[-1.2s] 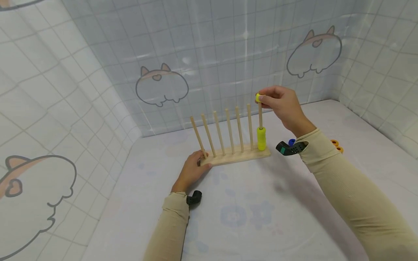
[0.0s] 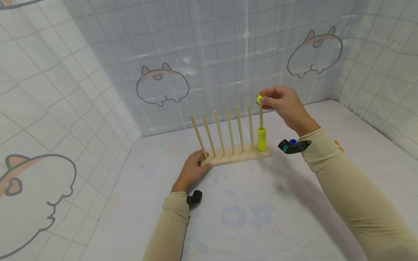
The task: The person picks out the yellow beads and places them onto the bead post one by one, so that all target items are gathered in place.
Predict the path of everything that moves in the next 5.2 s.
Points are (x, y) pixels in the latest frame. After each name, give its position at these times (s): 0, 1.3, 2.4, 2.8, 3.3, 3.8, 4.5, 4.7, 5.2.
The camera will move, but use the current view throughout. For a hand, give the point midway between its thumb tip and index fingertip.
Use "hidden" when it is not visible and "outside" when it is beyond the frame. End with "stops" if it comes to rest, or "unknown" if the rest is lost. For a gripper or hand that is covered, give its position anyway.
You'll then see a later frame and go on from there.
yellow bead: (260, 99) (259, 102) (260, 106) (262, 126) stops
right hand: (254, 97) (253, 99) (258, 98) (261, 99) (279, 107) (291, 118) (306, 126) (307, 130) (310, 136)

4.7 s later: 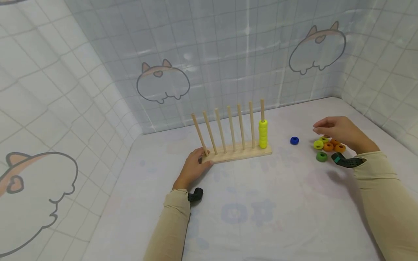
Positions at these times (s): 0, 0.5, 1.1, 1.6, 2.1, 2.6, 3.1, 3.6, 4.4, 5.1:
yellow bead: (318, 145) (318, 145) (318, 145) (318, 145) (316, 145) (316, 145) (315, 144) (314, 145) (311, 132) (305, 122)
right hand: (310, 128) (312, 133) (315, 140) (313, 144) (311, 144) (311, 144) (309, 145) (307, 144) (306, 129) (300, 120)

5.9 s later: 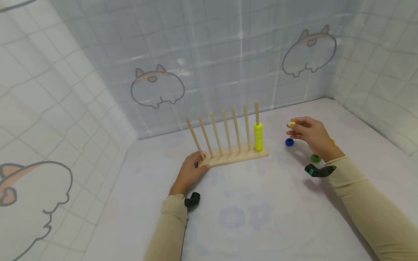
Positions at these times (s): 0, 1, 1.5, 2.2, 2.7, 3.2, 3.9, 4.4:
yellow bead: (291, 125) (286, 125) (284, 124) (283, 122) (276, 111) (270, 104) (264, 98) (257, 97)
right hand: (286, 123) (281, 124) (280, 122) (279, 120) (271, 110) (264, 103) (258, 96) (252, 96)

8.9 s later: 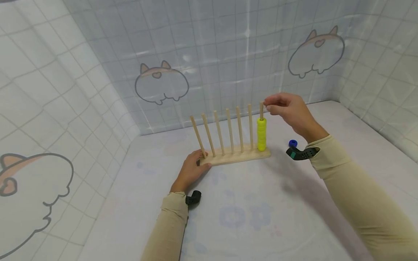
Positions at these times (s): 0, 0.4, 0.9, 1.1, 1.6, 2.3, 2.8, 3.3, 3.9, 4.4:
right hand: (261, 104) (274, 112) (282, 118) (286, 121) (291, 127) (290, 134) (286, 141) (287, 143) (290, 140) (306, 131)

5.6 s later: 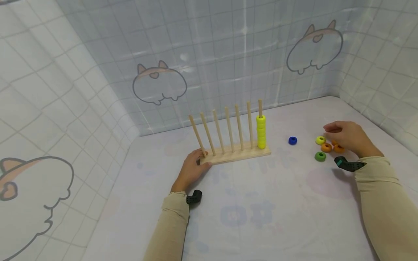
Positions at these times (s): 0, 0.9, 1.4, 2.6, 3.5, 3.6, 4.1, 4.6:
yellow bead: (320, 140) (321, 139) (327, 125) (291, 116) (275, 104) (274, 103) (273, 97) (264, 96)
right hand: (321, 131) (315, 139) (324, 122) (288, 113) (269, 102) (268, 100) (268, 94) (258, 94)

